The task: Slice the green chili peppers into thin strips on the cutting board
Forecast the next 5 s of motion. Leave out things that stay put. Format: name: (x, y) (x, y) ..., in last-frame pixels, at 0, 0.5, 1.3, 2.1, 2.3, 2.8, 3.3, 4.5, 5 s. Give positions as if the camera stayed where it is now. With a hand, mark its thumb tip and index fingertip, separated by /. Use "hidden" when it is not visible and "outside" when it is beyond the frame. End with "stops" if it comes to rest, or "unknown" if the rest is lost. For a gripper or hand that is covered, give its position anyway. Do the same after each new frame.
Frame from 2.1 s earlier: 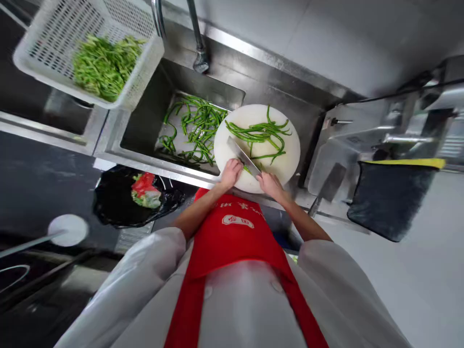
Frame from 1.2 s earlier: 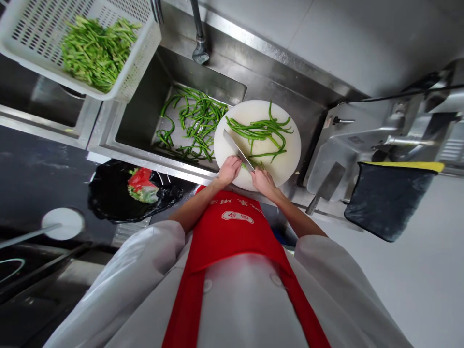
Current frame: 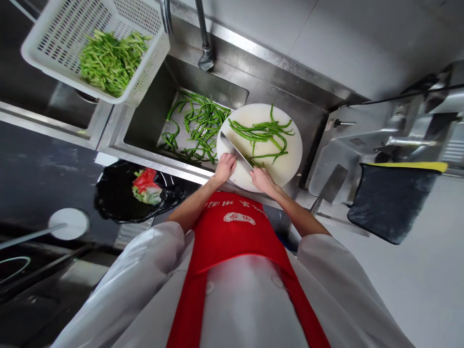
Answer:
steel cleaver with dark handle: (236, 152) (241, 156) (238, 162) (241, 166) (262, 163) (249, 170) (235, 169) (263, 166) (251, 169)
long thin green chili pepper: (269, 156) (269, 156) (269, 156) (279, 146) (255, 161) (216, 159) (203, 157) (237, 170) (232, 162)
left hand: (237, 162)/(239, 161) (233, 161)/(234, 159) (231, 162)/(233, 161) (278, 149)/(276, 152) (250, 159)/(254, 157) (202, 166)/(204, 161) (187, 160)/(192, 157) (235, 173)/(238, 169) (242, 171)/(244, 171)
right hand: (252, 173)/(254, 173) (257, 176)/(259, 177) (255, 181)/(257, 181) (255, 185)/(256, 187) (271, 182)/(272, 184) (252, 203)/(256, 185) (241, 202)/(242, 185) (265, 198)/(269, 182) (264, 193)/(263, 187)

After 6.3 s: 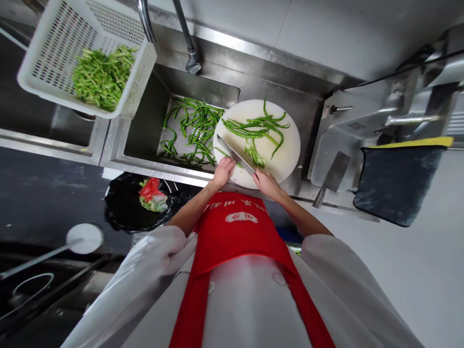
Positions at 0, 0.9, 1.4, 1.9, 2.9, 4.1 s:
steel cleaver with dark handle: (236, 155) (241, 150) (235, 149) (233, 147) (230, 146) (235, 150)
right hand: (254, 175)/(256, 175) (256, 170)/(258, 172) (253, 174)/(254, 172) (249, 170)/(250, 170) (246, 167)/(247, 168) (249, 171)/(250, 172)

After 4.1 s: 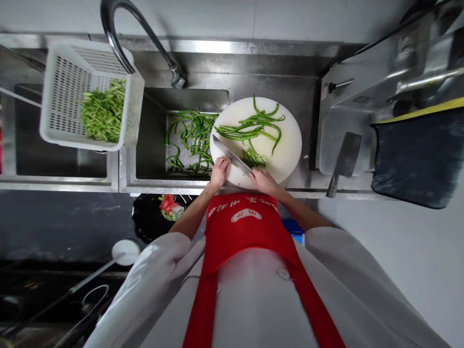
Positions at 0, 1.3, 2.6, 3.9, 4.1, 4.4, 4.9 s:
steel cleaver with dark handle: (232, 156) (237, 173) (244, 166) (241, 167) (244, 169) (242, 169) (250, 162)
long curved green chili pepper: hidden (242, 133) (219, 166) (212, 165) (211, 165) (208, 165) (224, 166)
left hand: (230, 164)/(233, 163) (244, 128)/(242, 132) (209, 157)/(210, 159) (208, 160)/(206, 162) (202, 159)/(200, 161) (193, 158)/(192, 160) (214, 152)/(213, 150)
right hand: (250, 174)/(251, 175) (254, 183)/(256, 184) (242, 198)/(249, 198) (245, 198)/(254, 198) (246, 199)/(255, 199) (248, 197)/(254, 200) (265, 187)/(270, 192)

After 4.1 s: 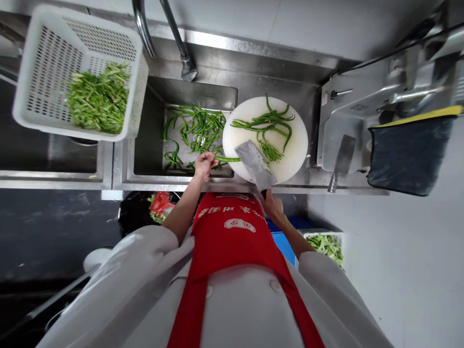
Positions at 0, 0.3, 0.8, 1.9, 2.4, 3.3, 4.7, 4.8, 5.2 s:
steel cleaver with dark handle: (254, 165) (255, 165) (265, 157) (265, 165) (263, 166) (259, 165) (254, 152) (259, 154) (257, 157)
long curved green chili pepper: (223, 159) (221, 159) (239, 160) (244, 158) (243, 156) (242, 154) (242, 152) (244, 153) (246, 154)
left hand: (215, 154)/(211, 156) (206, 152)/(204, 154) (231, 146)/(229, 144) (258, 166)/(259, 165) (257, 167)/(259, 166) (252, 163)/(253, 162) (247, 159)/(248, 158) (250, 160)/(250, 160) (254, 163)/(255, 162)
right hand: (258, 194)/(265, 194) (261, 191)/(266, 195) (280, 181)/(283, 186) (287, 186)/(290, 186) (282, 186)/(286, 186) (277, 184)/(281, 185) (269, 175)/(272, 178) (275, 176)/(277, 179) (273, 182)/(276, 183)

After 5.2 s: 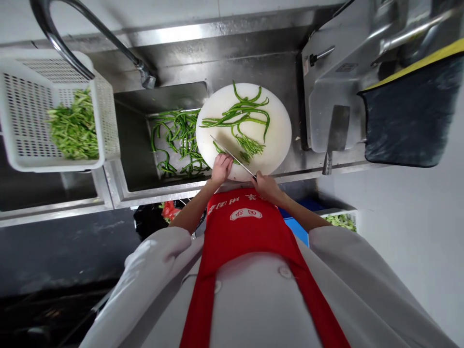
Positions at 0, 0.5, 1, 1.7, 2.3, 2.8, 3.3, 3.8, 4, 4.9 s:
steel cleaver with dark handle: (233, 156) (232, 156) (241, 151) (227, 148) (229, 148) (233, 158) (236, 150) (229, 152) (230, 150) (242, 154)
long curved green chili pepper: (223, 154) (223, 154) (226, 153) (223, 151) (221, 150) (224, 153) (227, 155) (224, 151) (224, 154) (235, 156)
left hand: (233, 161)/(235, 159) (232, 161)/(235, 159) (230, 159)/(232, 158) (230, 159)/(232, 157) (228, 158)/(230, 157) (230, 159)/(232, 159) (229, 160)/(232, 159) (229, 160)/(231, 158) (224, 155)/(226, 153) (235, 163)/(238, 161)
right hand: (253, 179)/(259, 178) (249, 177)/(255, 177) (257, 176)/(263, 176) (248, 175)/(254, 174) (247, 172)/(252, 172) (253, 180)/(259, 180) (253, 175)/(259, 176) (246, 175)/(251, 176) (248, 172)/(253, 173) (260, 177)/(265, 178)

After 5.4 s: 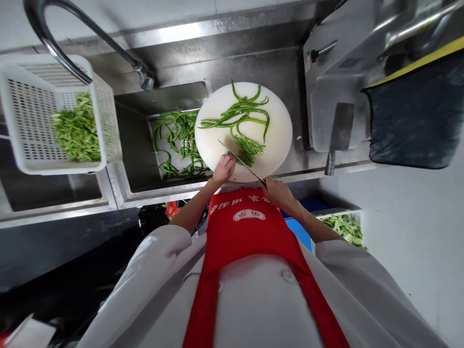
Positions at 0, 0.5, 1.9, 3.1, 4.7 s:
steel cleaver with dark handle: (240, 160) (234, 153) (230, 152) (234, 157) (244, 159)
left hand: (236, 163)/(240, 160) (234, 163)/(237, 161) (231, 164)/(234, 161) (231, 162)/(236, 160) (221, 120)/(218, 119)
right hand: (259, 182)/(265, 182) (253, 176)/(258, 176) (249, 176)/(254, 176) (252, 176)/(258, 177) (265, 178)/(270, 180)

